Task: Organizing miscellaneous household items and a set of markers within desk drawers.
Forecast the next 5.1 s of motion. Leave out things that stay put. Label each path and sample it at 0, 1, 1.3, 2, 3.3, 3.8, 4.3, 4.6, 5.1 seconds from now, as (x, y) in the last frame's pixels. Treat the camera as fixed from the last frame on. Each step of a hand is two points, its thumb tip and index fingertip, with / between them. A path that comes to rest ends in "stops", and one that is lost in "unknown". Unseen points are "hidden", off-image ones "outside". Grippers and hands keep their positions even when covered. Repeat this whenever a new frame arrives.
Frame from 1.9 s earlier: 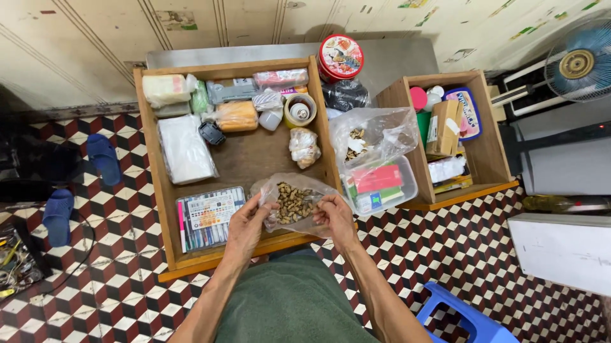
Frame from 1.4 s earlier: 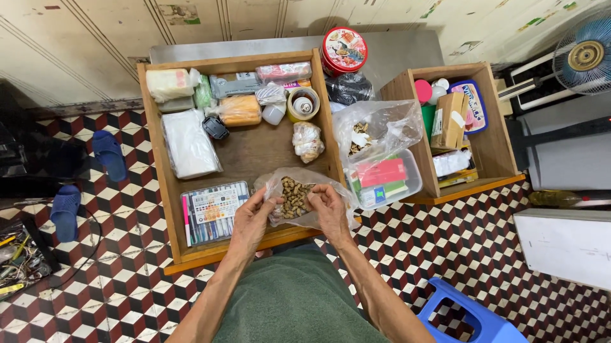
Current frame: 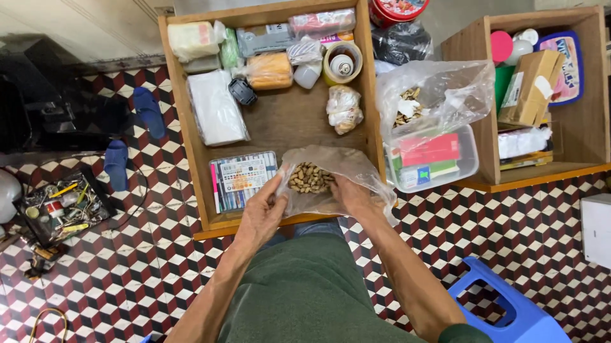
clear plastic bag of peanuts: (315, 180) (320, 180) (323, 177) (326, 173) (323, 175) (331, 173) (340, 171) (338, 172) (335, 166)
left hand: (285, 196)/(284, 166) (296, 195)/(294, 166) (299, 193)/(295, 167) (295, 177)/(293, 160) (297, 178)/(295, 148) (307, 177)/(307, 147) (314, 172)/(313, 140) stops
right hand: (334, 185)/(332, 168) (333, 177)/(332, 182) (336, 177)/(334, 186) (343, 178)/(337, 176) (337, 154)/(335, 146) (333, 150)/(333, 151) (415, 129)/(414, 124) (383, 158)/(373, 158) (358, 169)/(354, 157)

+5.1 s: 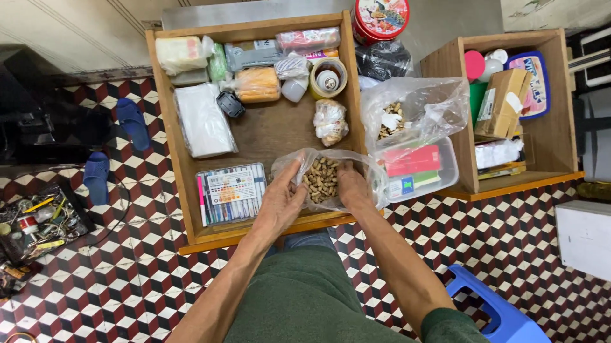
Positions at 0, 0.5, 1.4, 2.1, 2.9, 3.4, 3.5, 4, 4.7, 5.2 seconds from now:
clear plastic bag of peanuts: (324, 178) (321, 180) (317, 181) (316, 185) (316, 184) (314, 187) (317, 190) (306, 190) (334, 192) (321, 192)
left hand: (306, 186)/(301, 154) (303, 187)/(298, 154) (297, 182)/(293, 156) (292, 185)/(287, 157) (290, 189)/(283, 159) (282, 197)/(276, 169) (282, 199)/(276, 172) (268, 195)/(259, 169) (312, 211)/(301, 208) (370, 197)/(363, 187)
right hand: (346, 180)/(341, 169) (337, 184)/(341, 169) (329, 193)/(319, 184) (326, 194)/(316, 187) (319, 171)/(319, 162) (383, 167)/(379, 165) (416, 137)/(413, 132) (335, 214)/(338, 202) (391, 170)/(387, 151) (343, 213)/(354, 155)

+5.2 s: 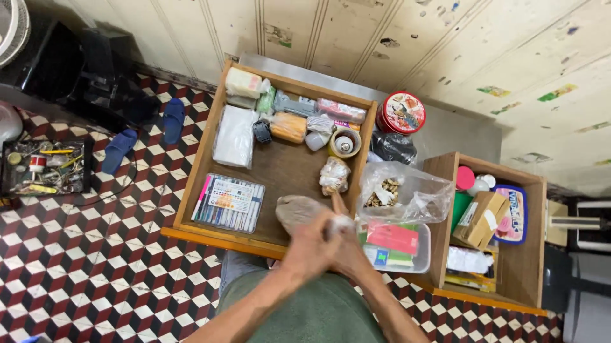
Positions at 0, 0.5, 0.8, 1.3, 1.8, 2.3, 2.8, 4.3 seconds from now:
clear plastic bag of peanuts: (301, 215) (316, 199) (319, 195) (314, 203) (304, 191) (313, 218) (317, 174) (301, 215)
left hand: (338, 231)/(336, 221) (327, 250)/(290, 165) (325, 218)/(294, 155) (319, 211)/(315, 195) (311, 200)/(304, 179) (308, 199)/(302, 186) (318, 196)/(302, 176) (228, 153)/(282, 150)
right hand: (313, 246)/(339, 198) (343, 162)/(323, 171) (346, 158)/(331, 162) (335, 163)/(322, 177) (332, 136)/(308, 163) (323, 129)/(306, 159) (324, 123)/(320, 160) (350, 125)/(347, 166)

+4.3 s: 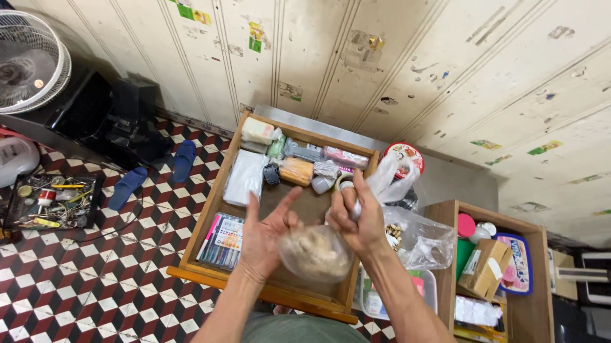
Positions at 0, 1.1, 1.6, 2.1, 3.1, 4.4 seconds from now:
clear plastic bag of peanuts: (315, 253) (343, 271) (293, 292) (325, 264) (336, 267) (323, 261)
left hand: (251, 192)/(300, 191) (308, 212)/(322, 226) (303, 206)/(333, 227) (331, 243)/(329, 214) (329, 250)/(318, 259) (319, 241)/(315, 224)
right hand: (362, 173)/(359, 210) (358, 178)/(357, 218) (296, 256)/(311, 295) (365, 183)/(352, 209) (345, 186)/(335, 186) (327, 191)/(320, 192)

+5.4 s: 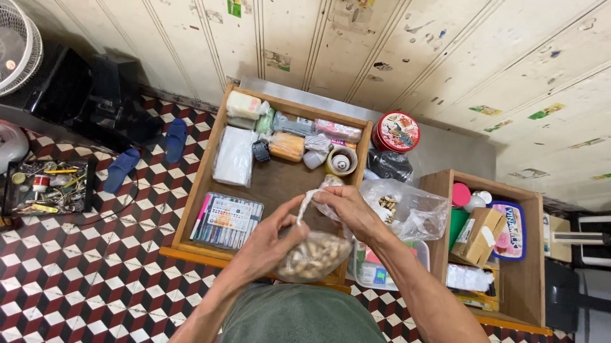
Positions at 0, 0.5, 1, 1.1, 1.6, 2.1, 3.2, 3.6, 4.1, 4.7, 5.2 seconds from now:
clear plastic bag of peanuts: (311, 254) (300, 230) (306, 211) (315, 209) (293, 293) (296, 243) (297, 240) (309, 247) (308, 239) (294, 246) (302, 247)
left hand: (304, 230)/(302, 201) (297, 207)/(292, 203) (293, 205)/(295, 210) (296, 204)/(301, 207) (310, 260)/(302, 253) (292, 226)/(288, 230) (297, 237)/(299, 240) (305, 243)/(303, 232) (302, 242)/(303, 242) (306, 246)/(309, 240) (266, 241)/(272, 230)
right hand: (316, 197)/(311, 205) (306, 205)/(305, 214) (311, 225)/(304, 226) (315, 230)/(307, 231) (319, 234)/(312, 236) (308, 225)/(297, 224) (304, 236)/(307, 229) (310, 240)/(312, 240) (313, 240)/(315, 232) (315, 253)/(314, 246) (287, 262)/(290, 239)

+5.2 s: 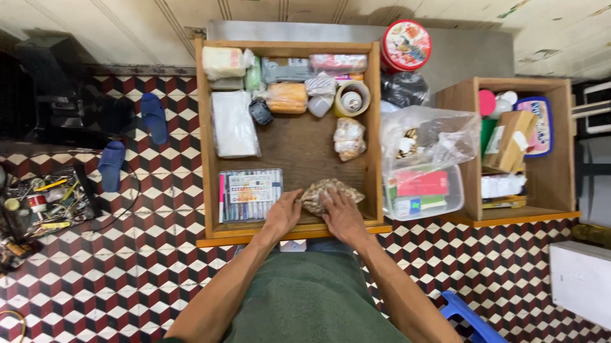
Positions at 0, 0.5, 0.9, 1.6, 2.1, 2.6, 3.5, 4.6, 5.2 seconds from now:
clear plastic bag of peanuts: (329, 195) (321, 185) (331, 189) (333, 193) stops
small black wrapped device: (260, 111) (260, 111) (260, 111) (260, 111) (260, 111) (260, 111) (256, 110) (358, 154) (362, 153)
left hand: (298, 203)/(300, 190) (257, 220)/(259, 212) (311, 185)/(308, 167) (334, 150)/(320, 145) (353, 123)/(334, 113) (294, 102)/(292, 88) (263, 118)/(246, 92) (351, 166)/(358, 140) (346, 173)/(341, 143)
right hand: (325, 217)/(321, 194) (323, 194)/(331, 177) (360, 195)/(367, 183) (345, 188)/(347, 174) (338, 188)/(343, 173) (344, 190)/(350, 175) (347, 190)/(350, 186) (349, 190)/(352, 184) (441, 176)/(460, 173)

